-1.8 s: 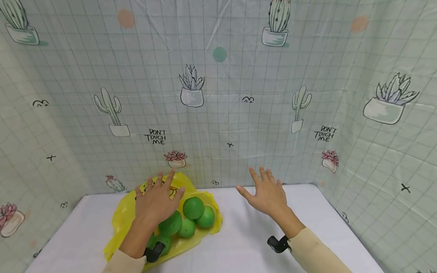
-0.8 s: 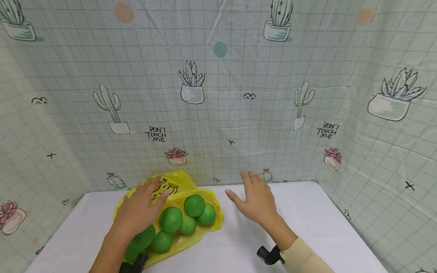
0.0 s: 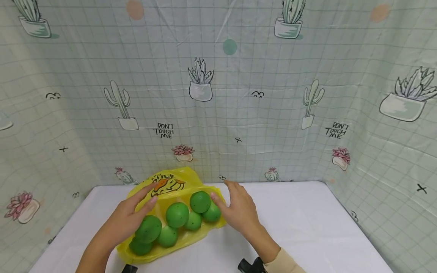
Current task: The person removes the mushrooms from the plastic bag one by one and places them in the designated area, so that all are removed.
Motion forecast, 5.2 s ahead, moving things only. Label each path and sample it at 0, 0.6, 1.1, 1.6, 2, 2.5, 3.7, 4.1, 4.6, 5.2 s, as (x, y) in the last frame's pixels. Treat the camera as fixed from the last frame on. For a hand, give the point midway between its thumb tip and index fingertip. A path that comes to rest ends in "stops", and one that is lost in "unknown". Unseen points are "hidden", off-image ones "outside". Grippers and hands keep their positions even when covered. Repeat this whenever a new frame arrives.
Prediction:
yellow plastic bag: (168, 205) (168, 205) (163, 202) (161, 201) stops
left hand: (162, 188) (159, 209) (158, 205) (155, 198) stops
right hand: (219, 186) (208, 197) (206, 198) (206, 197) (205, 197) (204, 198) (203, 197) (204, 196) (203, 194) (202, 190)

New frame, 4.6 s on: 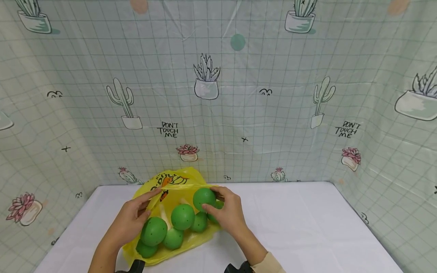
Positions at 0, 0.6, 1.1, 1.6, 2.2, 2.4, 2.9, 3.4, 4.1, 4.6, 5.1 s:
green toy mushroom: (204, 199) (203, 196) (206, 189) (223, 178) (237, 179) (238, 182) (239, 188) (242, 192) (246, 203) stops
right hand: (208, 195) (208, 192) (212, 186) (228, 177) (241, 176) (243, 179) (244, 186) (247, 189) (250, 202) stops

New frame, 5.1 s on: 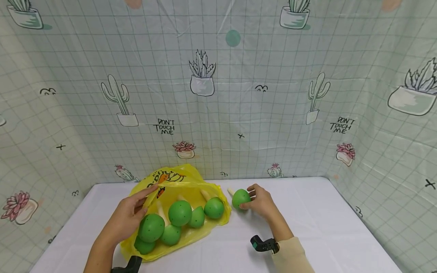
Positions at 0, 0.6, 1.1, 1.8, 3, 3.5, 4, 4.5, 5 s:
right hand: (245, 197) (245, 193) (242, 187) (223, 187) (190, 207) (188, 209) stops

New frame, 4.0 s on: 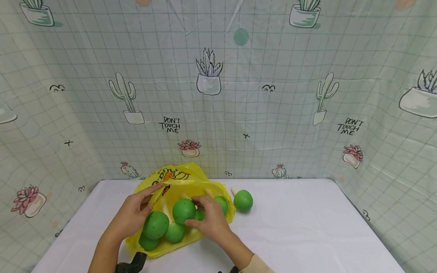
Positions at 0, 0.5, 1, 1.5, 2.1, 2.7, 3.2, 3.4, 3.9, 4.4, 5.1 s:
green toy mushroom: (184, 212) (184, 211) (184, 210) (184, 208) (185, 205) (187, 201) (192, 195) (201, 187) (224, 174) (237, 171) (248, 176)
right hand: (191, 209) (189, 209) (190, 209) (190, 206) (191, 204) (194, 199) (200, 194) (209, 188) (231, 175) (244, 171) (254, 176)

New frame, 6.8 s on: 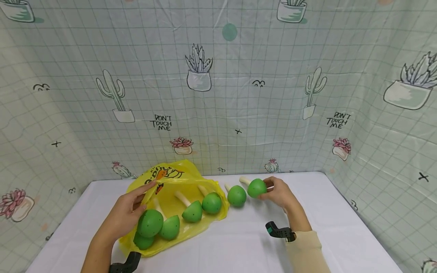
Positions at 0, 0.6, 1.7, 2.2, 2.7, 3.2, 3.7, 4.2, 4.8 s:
green toy mushroom: (257, 188) (256, 194) (255, 198) stops
right hand: (261, 189) (261, 195) (262, 188) (266, 175) (261, 172) (257, 171) (247, 172) (236, 175) (220, 183)

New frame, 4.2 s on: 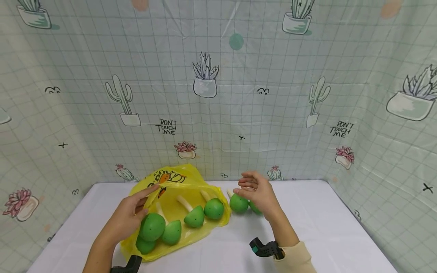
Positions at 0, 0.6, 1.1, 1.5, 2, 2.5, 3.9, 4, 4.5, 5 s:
yellow plastic bag: (173, 206) (173, 207) (173, 207) (172, 206) (169, 205) (171, 201) (172, 201) (172, 201) (172, 198) (172, 197)
green toy mushroom: (152, 227) (152, 227) (152, 227) (152, 227) (152, 227) (153, 227) (156, 223) (156, 223) (159, 220) (164, 216)
right hand: (239, 180) (223, 188) (207, 197) (190, 210) (171, 217) (158, 221) (159, 221) (160, 220) (163, 217) (168, 214)

